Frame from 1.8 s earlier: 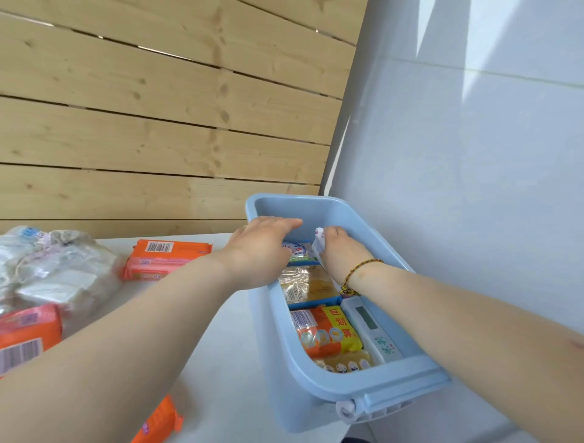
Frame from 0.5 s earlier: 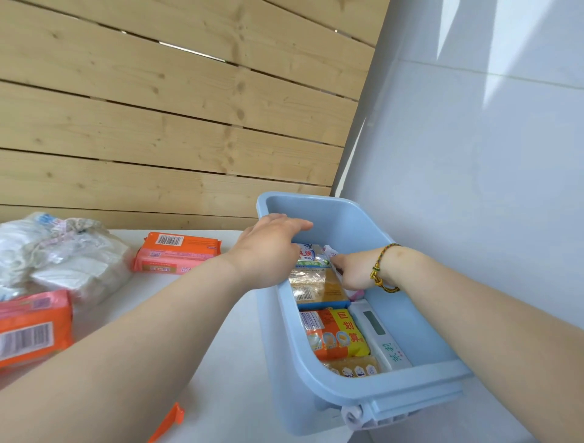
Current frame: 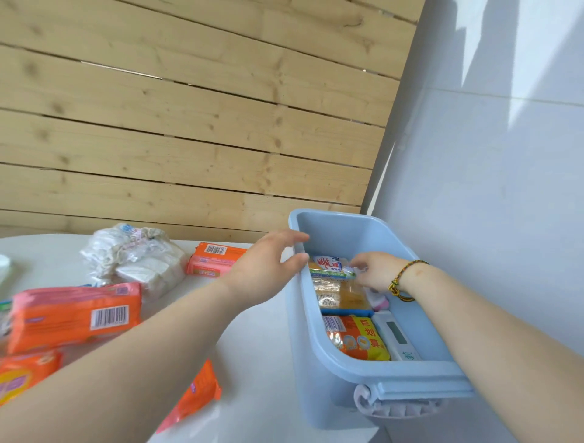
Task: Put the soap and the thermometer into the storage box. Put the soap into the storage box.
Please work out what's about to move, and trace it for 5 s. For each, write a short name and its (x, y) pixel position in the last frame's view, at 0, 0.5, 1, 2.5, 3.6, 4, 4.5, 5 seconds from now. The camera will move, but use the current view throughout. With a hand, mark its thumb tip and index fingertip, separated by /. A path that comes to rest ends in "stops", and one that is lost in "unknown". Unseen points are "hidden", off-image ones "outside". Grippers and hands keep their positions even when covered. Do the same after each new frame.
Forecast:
orange and pink soap pack: (217, 260) (217, 260) (214, 258) (318, 253) (335, 268) (335, 268) (335, 268) hidden
orange and pink soap pack: (77, 316) (52, 320) (70, 311) (208, 220) (340, 246) (338, 246) (332, 240) (332, 240)
orange and pink soap pack: (192, 393) (192, 393) (192, 393) (192, 393) (192, 393) (192, 393) (192, 393) (179, 374)
left hand: (304, 248)/(312, 228) (112, 304)/(118, 278) (115, 369)/(107, 314) (230, 243)/(215, 193) (350, 262)/(350, 233) (350, 256)/(336, 232) (234, 270)/(238, 249) (142, 366)/(205, 320)
right hand: (350, 277)/(344, 264) (220, 222)/(218, 217) (208, 281)/(219, 237) (319, 273)/(310, 234) (387, 245)/(387, 247) (389, 243)/(389, 220) (370, 231)/(364, 201) (264, 245)/(270, 214)

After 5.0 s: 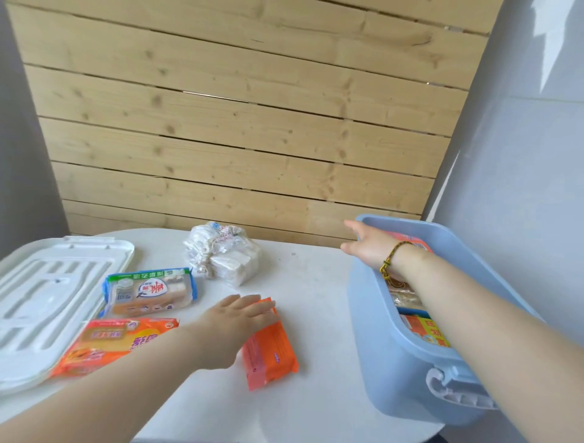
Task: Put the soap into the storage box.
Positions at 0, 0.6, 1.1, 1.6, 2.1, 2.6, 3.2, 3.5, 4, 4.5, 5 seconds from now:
orange and pink soap pack: (266, 345) (262, 295) (241, 275) (279, 249) (421, 267) (396, 283) (409, 296) stops
orange soap pack with yellow label: (117, 345) (117, 345) (117, 345) (129, 345) (228, 251) (334, 222) (422, 256) (406, 272) (401, 272) (406, 269) (406, 269)
left hand: (237, 335)/(284, 305) (258, 316)/(273, 264) (227, 296)/(222, 222) (151, 361)/(168, 295) (249, 273)/(250, 225) (353, 243)/(349, 194) (433, 278)/(427, 238) (414, 289)/(402, 250) (411, 289)/(402, 236) (252, 268)/(257, 253) (147, 327)/(153, 310)
right hand: (337, 244)/(340, 218) (305, 234)/(309, 203) (261, 296)/(260, 243) (296, 274)/(291, 218) (433, 294)/(421, 249) (396, 308)/(394, 266) (449, 248)/(442, 237) (447, 243)/(435, 236) (436, 249)/(423, 238) (418, 228)/(411, 217) (180, 296)/(176, 253)

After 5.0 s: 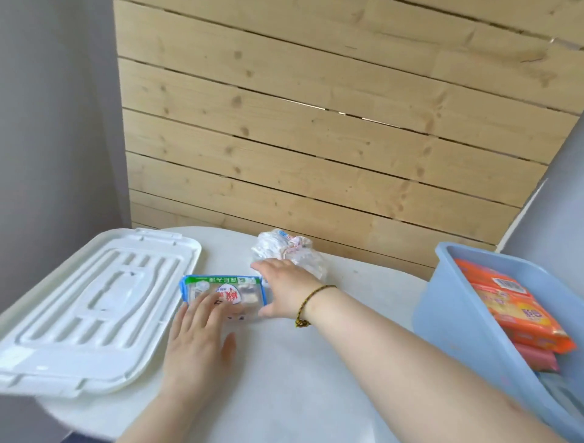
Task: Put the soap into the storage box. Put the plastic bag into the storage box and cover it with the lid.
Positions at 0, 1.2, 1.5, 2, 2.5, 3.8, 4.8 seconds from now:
clear soap pack with blue and green trim: (224, 295) (420, 249) (571, 274) (531, 296) (540, 331) (515, 293) (515, 293)
knotted plastic bag of white items: (289, 254) (289, 254) (289, 254) (289, 254) (289, 254) (289, 254) (294, 219)
left hand: (229, 341)/(228, 320) (447, 249)/(444, 213) (534, 285)/(511, 233) (500, 307)/(496, 290) (495, 305)/(499, 292) (266, 312)/(259, 285) (254, 322)/(260, 298)
right hand: (255, 309)/(250, 261) (437, 259)/(433, 246) (583, 254)/(575, 221) (542, 280)/(537, 258) (522, 283)/(511, 285) (338, 230)/(351, 191) (287, 233)/(301, 187)

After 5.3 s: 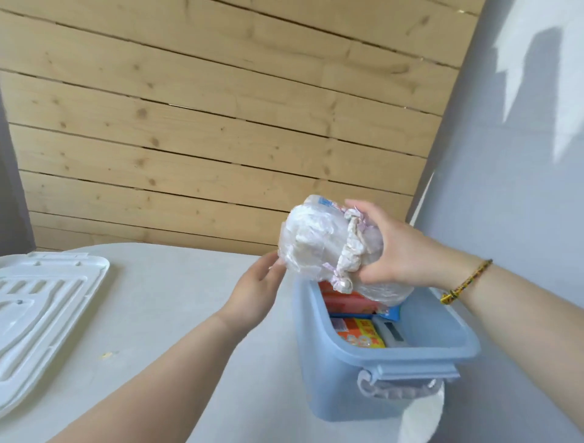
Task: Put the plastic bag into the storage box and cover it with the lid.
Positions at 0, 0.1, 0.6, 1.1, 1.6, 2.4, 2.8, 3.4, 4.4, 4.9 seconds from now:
knotted plastic bag of white items: (339, 248) (357, 267) (360, 309) (364, 326) (366, 325) (381, 311) (388, 305) (388, 305) hidden hidden
white box lid: (27, 315) (27, 315) (27, 315) (27, 315) (27, 315) outside outside (231, 200) (371, 277) (281, 242)
light blue storage box: (376, 340) (376, 340) (376, 340) (376, 340) (376, 340) (376, 340) (376, 340) (376, 340) (376, 340) (294, 307)
left hand: (286, 254)/(292, 245) (308, 248)/(315, 242) (320, 260)/(319, 240) (320, 260)/(319, 240) (316, 262)/(312, 243) outside outside (169, 246)/(150, 257) (319, 253)/(317, 257) (266, 246)/(236, 250)
right hand: (348, 278)/(334, 197) (369, 299)/(356, 217) (388, 341)/(354, 269) (380, 343)/(345, 294) (363, 311)/(338, 300) outside outside (290, 230)/(293, 237) (447, 323)/(460, 301) (362, 238)/(356, 233)

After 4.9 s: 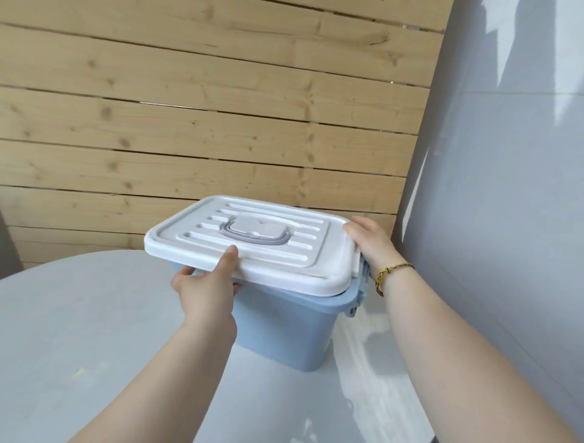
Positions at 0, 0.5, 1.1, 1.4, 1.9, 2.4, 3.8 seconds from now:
white box lid: (258, 237) (266, 238) (270, 234) (269, 232) (270, 235) (266, 233) (261, 220)
light blue storage box: (278, 306) (268, 295) (266, 288) (265, 286) (267, 289) (262, 288) (263, 272)
left hand: (232, 245)/(204, 251) (214, 234)/(179, 256) (197, 227)/(184, 227) (189, 227)/(183, 217) (181, 233)/(171, 217) (253, 228)/(251, 209) (229, 265)/(235, 247)
right hand: (342, 226)/(339, 222) (347, 236)/(346, 238) (340, 239)/(342, 249) (341, 238)/(347, 250) (340, 231)/(355, 242) (339, 235)/(344, 249) (358, 244)/(362, 229)

